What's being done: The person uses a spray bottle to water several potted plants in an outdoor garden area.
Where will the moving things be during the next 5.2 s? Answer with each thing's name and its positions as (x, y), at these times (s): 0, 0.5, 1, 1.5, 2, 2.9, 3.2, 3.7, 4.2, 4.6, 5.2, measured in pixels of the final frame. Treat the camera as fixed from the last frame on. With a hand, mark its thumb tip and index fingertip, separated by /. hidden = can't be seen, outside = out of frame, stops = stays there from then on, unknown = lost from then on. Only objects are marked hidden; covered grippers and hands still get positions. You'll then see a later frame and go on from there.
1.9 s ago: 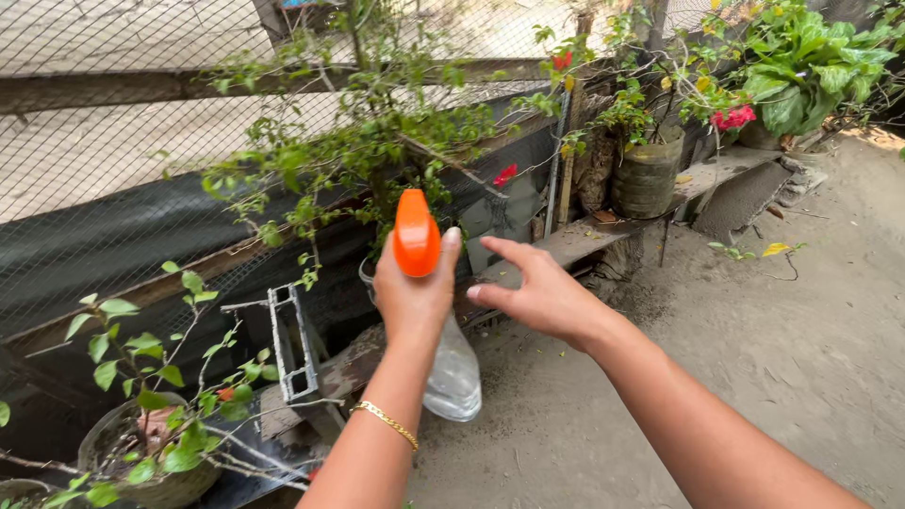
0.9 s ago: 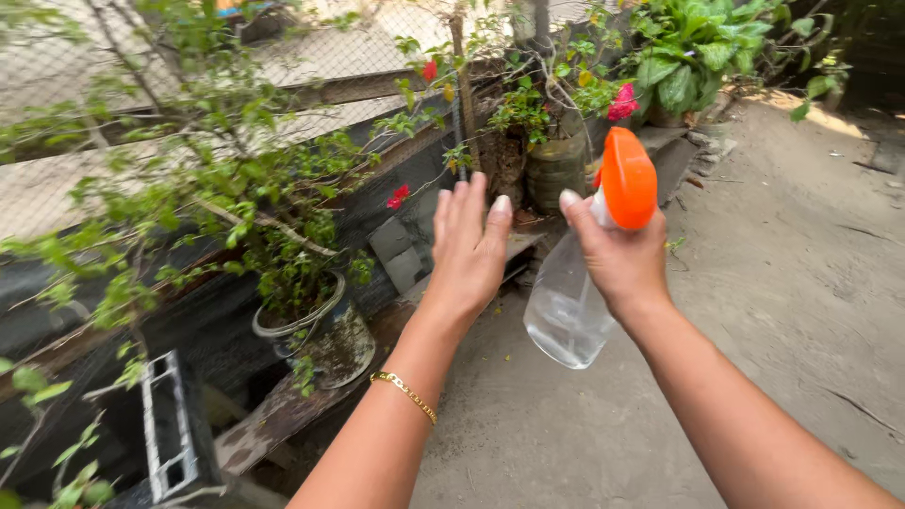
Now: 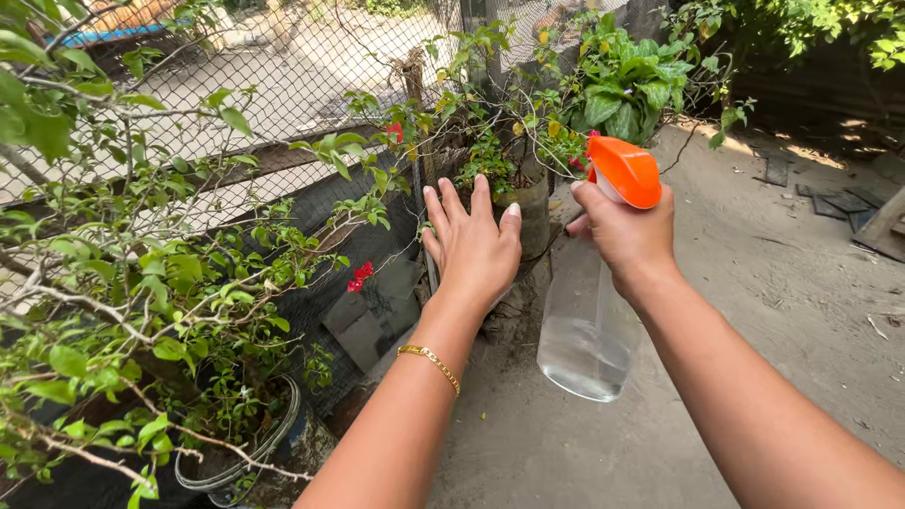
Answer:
clear spray bottle with orange top: (598, 271) (643, 245) (686, 220) (737, 209) (743, 221) (709, 220) (685, 209) (669, 212) (679, 215) (693, 215) (675, 207)
left hand: (515, 210)/(476, 177) (549, 191)/(512, 162) (624, 149)/(597, 131) (604, 193)/(591, 202) (643, 186)/(648, 128) (627, 161)/(588, 117) (616, 171)/(581, 115) (601, 184)/(571, 117) (603, 197)/(580, 122) (605, 188)/(579, 125) (592, 186)/(563, 132)
right hand: (577, 186)/(586, 175) (632, 159)/(641, 154) (667, 143)/(668, 136) (712, 142)/(715, 137) (708, 165)/(705, 148) (675, 162)/(673, 156) (653, 156)/(654, 150) (641, 156)/(642, 150) (653, 150)/(655, 143) (669, 152)/(669, 147) (642, 149)/(640, 146)

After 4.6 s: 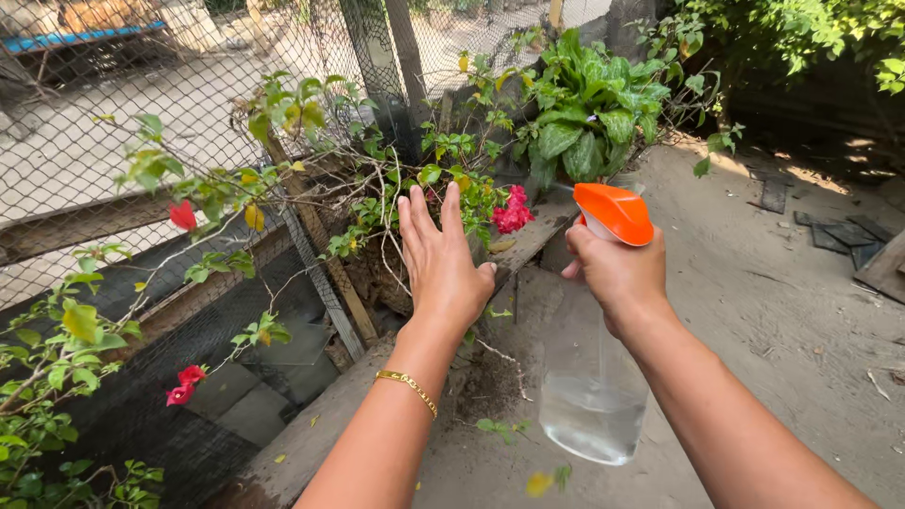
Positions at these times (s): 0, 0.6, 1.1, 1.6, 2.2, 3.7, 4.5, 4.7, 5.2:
clear spray bottle with orange top: (600, 325) (575, 313) (565, 318) (538, 323) (556, 309) (558, 301) (553, 298) (552, 294) (565, 303)
left hand: (489, 273)/(449, 186) (474, 267)/(430, 194) (458, 265)/(413, 201) (444, 260)/(403, 205) (446, 240)/(422, 197) (458, 235)/(438, 196) (450, 237)/(435, 201) (450, 238)/(437, 201) (456, 233)/(415, 179)
right hand: (570, 231)/(573, 223) (532, 226)/(532, 220) (518, 234)/(518, 224) (479, 247)/(481, 234) (521, 221)/(523, 212) (516, 219)/(515, 208) (508, 223)/(509, 209) (510, 216)/(514, 203) (522, 223)/(520, 212)

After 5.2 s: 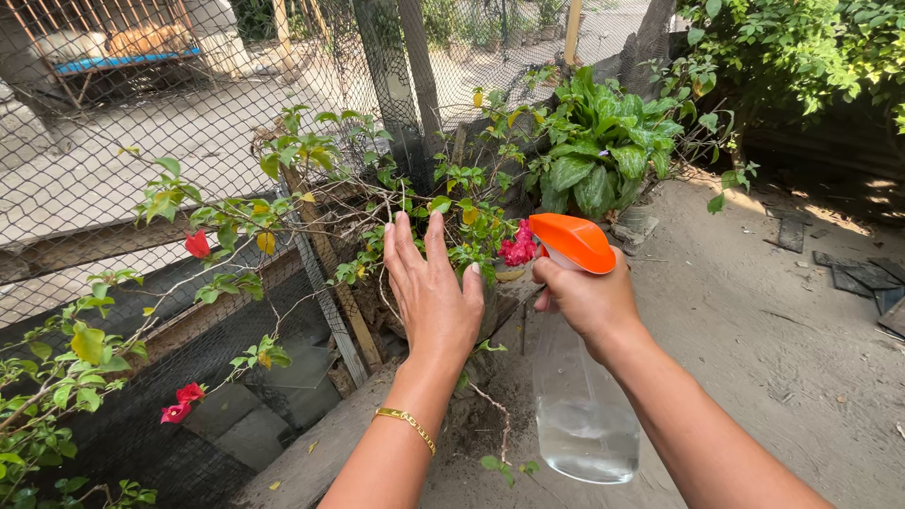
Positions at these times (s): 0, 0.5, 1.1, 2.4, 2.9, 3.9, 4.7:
clear spray bottle with orange top: (581, 349) (580, 340) (577, 338) (574, 330) (571, 332) (594, 332) (648, 287)
left hand: (471, 271)/(434, 216) (477, 279)/(434, 222) (468, 276)/(427, 223) (438, 261)/(415, 216) (442, 263)/(433, 203) (490, 240)/(441, 204) (557, 229)/(509, 177)
right hand: (539, 264)/(537, 253) (545, 254)/(547, 242) (542, 252)/(547, 240) (542, 245)/(547, 233) (538, 250)/(540, 241) (553, 251)/(551, 247) (609, 225)/(605, 225)

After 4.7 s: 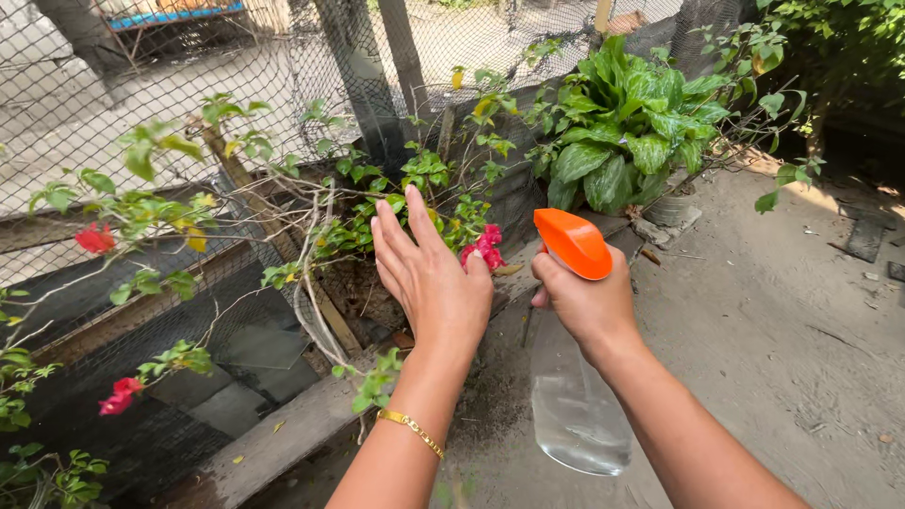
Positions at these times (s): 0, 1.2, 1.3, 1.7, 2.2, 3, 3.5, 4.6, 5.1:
clear spray bottle with orange top: (577, 344) (676, 284) (678, 287) (688, 296) (689, 301) (675, 303) (668, 301) (591, 297) (564, 313)
left hand: (474, 256)/(405, 190) (591, 210)/(527, 151) (601, 207)/(538, 149) (595, 212)/(531, 167) (566, 235)/(503, 196) (558, 230)/(493, 191) (544, 239)/(481, 200) (467, 254)/(400, 216) (446, 253)/(381, 215)
right hand: (537, 258)/(537, 255) (628, 210)/(622, 201) (633, 213)/(628, 205) (642, 221)/(634, 213) (637, 223)/(630, 220) (619, 228)/(610, 223) (610, 231)/(600, 223) (541, 224)/(537, 215) (504, 244)/(501, 236)

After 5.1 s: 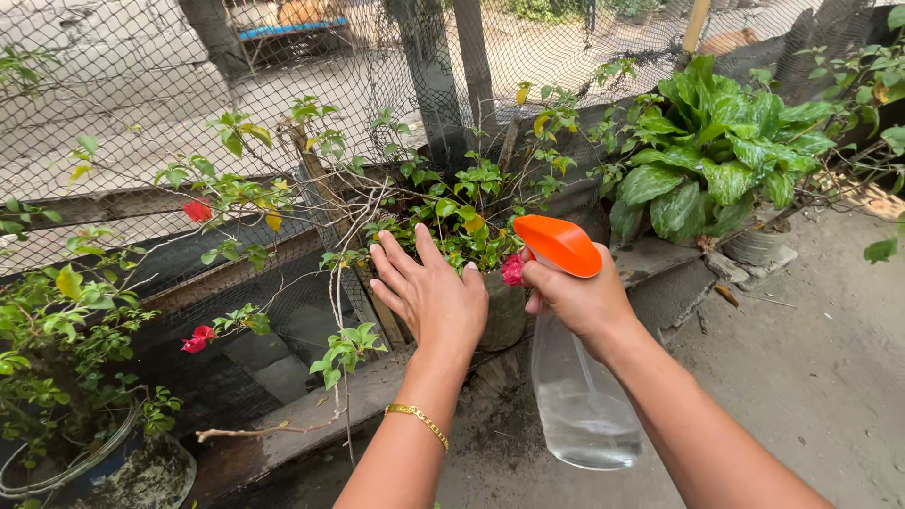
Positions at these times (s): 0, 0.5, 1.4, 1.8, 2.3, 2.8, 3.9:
clear spray bottle with orange top: (575, 344) (554, 353) (567, 336) (578, 336) (590, 339) (592, 348) (552, 334)
left hand: (470, 269)/(413, 227) (455, 277)/(399, 234) (472, 271)/(424, 222) (482, 257)/(433, 209) (486, 254)/(439, 208) (485, 260)/(439, 215) (457, 268)/(406, 224)
right hand: (523, 268)/(522, 259) (498, 281)/(497, 276) (540, 255)/(542, 246) (546, 252)/(549, 245) (561, 252)/(562, 251) (563, 254)/(563, 258) (512, 255)/(514, 249)

